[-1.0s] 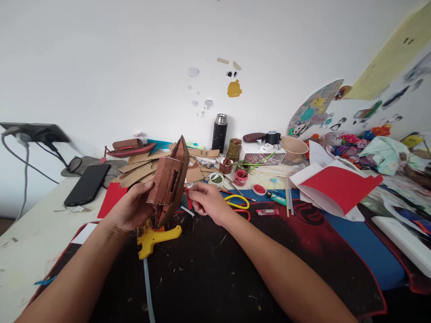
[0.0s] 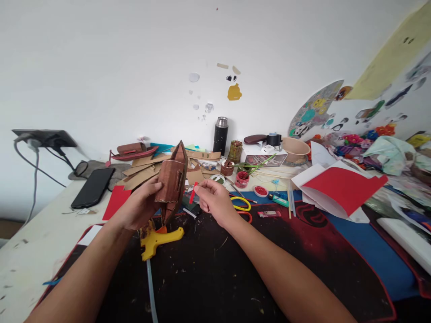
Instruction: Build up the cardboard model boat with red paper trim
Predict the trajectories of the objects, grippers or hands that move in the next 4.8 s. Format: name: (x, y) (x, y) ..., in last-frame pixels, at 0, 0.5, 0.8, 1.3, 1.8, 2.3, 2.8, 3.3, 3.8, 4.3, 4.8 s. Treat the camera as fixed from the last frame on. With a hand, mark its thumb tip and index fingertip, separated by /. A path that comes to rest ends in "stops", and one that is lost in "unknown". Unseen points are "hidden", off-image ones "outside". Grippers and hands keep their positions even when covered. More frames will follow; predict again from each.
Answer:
brown cardboard model boat: (172, 182) (175, 186) (177, 187) (177, 188) (177, 189) (178, 190) stops
small red paper strip: (193, 194) (185, 190) (186, 190) (186, 191) (186, 192) stops
left hand: (166, 183)/(175, 177) (171, 187)/(176, 175) (173, 188)/(177, 173) (174, 189)/(178, 175) (174, 190)/(179, 175) stops
right hand: (190, 186)/(199, 192) (180, 182)/(192, 190) (182, 181)/(193, 189) (182, 181)/(193, 190) (184, 183)/(193, 190) (185, 184)/(192, 191) (187, 187)/(192, 192) (187, 182)/(193, 190) stops

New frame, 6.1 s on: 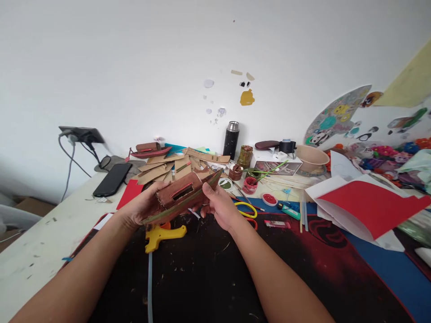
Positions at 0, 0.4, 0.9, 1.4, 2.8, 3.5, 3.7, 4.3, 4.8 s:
brown cardboard model boat: (181, 196) (186, 192) (189, 189) (190, 189) (189, 191) (189, 191) (189, 191) (187, 193) (183, 197)
left hand: (171, 179)/(191, 189) (167, 178)/(165, 173) (177, 189)/(175, 188) (177, 189)/(174, 191) (176, 191)/(176, 193) (177, 192)/(177, 193) (176, 193)/(177, 194) (177, 188)/(178, 181) (182, 194)/(182, 183)
right hand: (203, 182)/(198, 188) (205, 179)/(203, 184) (205, 179)/(204, 182) (205, 179)/(204, 182) (203, 180)/(203, 183) (203, 180)/(202, 182) (202, 181)/(202, 183) (200, 183)/(201, 184) (196, 187)/(198, 189)

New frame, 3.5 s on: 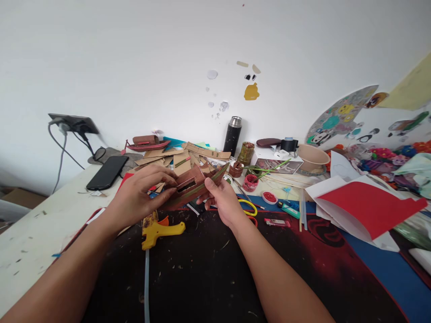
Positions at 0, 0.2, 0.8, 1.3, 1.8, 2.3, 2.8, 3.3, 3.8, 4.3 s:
brown cardboard model boat: (189, 187) (189, 187) (187, 189) (183, 193) (181, 197) (179, 200) (184, 187) stops
small red paper strip: (185, 182) (185, 182) (183, 185) (183, 189) (183, 192) (184, 194) (192, 190) stops
left hand: (176, 188)/(176, 189) (175, 188)/(176, 190) (177, 183)/(178, 176) (182, 191)/(182, 179) (171, 178)/(179, 177) (178, 180)/(192, 183) (186, 183)/(186, 167) stops
right hand: (204, 177)/(203, 178) (204, 177)/(202, 179) (201, 179)/(201, 180) (197, 183)/(198, 185) (204, 183)/(199, 186) (206, 177)/(197, 184) (194, 183)/(190, 184) (192, 187)/(190, 185) stops

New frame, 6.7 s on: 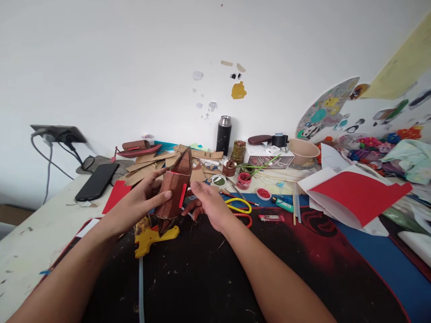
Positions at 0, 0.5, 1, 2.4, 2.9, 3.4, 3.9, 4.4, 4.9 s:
brown cardboard model boat: (174, 192) (168, 190) (157, 188) (159, 209) (178, 182) (171, 178) (181, 188) stops
small red paper strip: (182, 195) (170, 185) (155, 176) (161, 206) (179, 179) (172, 172) (184, 185) stops
left hand: (175, 189)/(174, 170) (161, 176)/(169, 172) (148, 168)/(168, 181) (154, 186)/(169, 187) (147, 182)/(166, 172) (155, 177)/(162, 172) (169, 190)/(174, 181) stops
right hand: (188, 179)/(183, 189) (187, 180)/(183, 190) (186, 180)/(182, 190) (190, 178)/(190, 190) (206, 166)/(202, 179) (209, 169)/(212, 170) (197, 182)/(196, 179) (196, 184)/(192, 185) (196, 185)/(192, 186)

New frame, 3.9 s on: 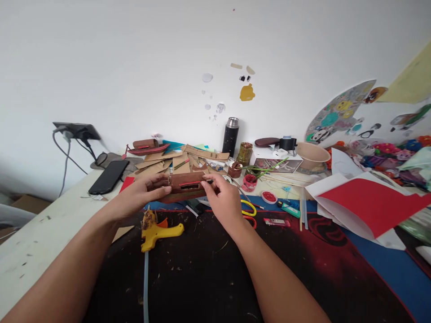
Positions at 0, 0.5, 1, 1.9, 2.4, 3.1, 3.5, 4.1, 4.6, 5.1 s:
left hand: (175, 188)/(180, 180) (177, 188)/(182, 181) (177, 186)/(182, 180) (181, 187)/(183, 181) (185, 188)/(182, 185) (189, 194)/(185, 189) stops
right hand: (203, 181)/(201, 178) (201, 184)/(197, 184) (201, 184)/(198, 185) (203, 184)/(200, 184) (198, 188)/(196, 183) (194, 191)/(192, 191) (194, 191)/(191, 192) (192, 191)/(190, 191) stops

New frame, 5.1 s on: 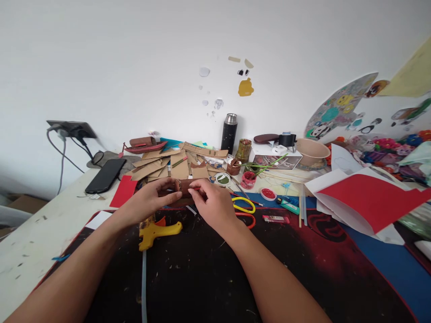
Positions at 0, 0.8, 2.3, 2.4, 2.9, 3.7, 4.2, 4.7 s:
brown cardboard model boat: (186, 190) (188, 182) (186, 182) (187, 183) (187, 183) (186, 177) stops
small red paper strip: hidden (192, 179) (191, 177) (192, 179) (193, 180) (189, 172) (188, 168) (191, 169)
left hand: (188, 193)/(185, 189) (180, 183)/(182, 178) (178, 181)/(181, 176) (178, 182)/(181, 177) (180, 184)/(183, 178) (177, 177)/(179, 173) (174, 175)/(180, 167) (172, 181)/(180, 170)

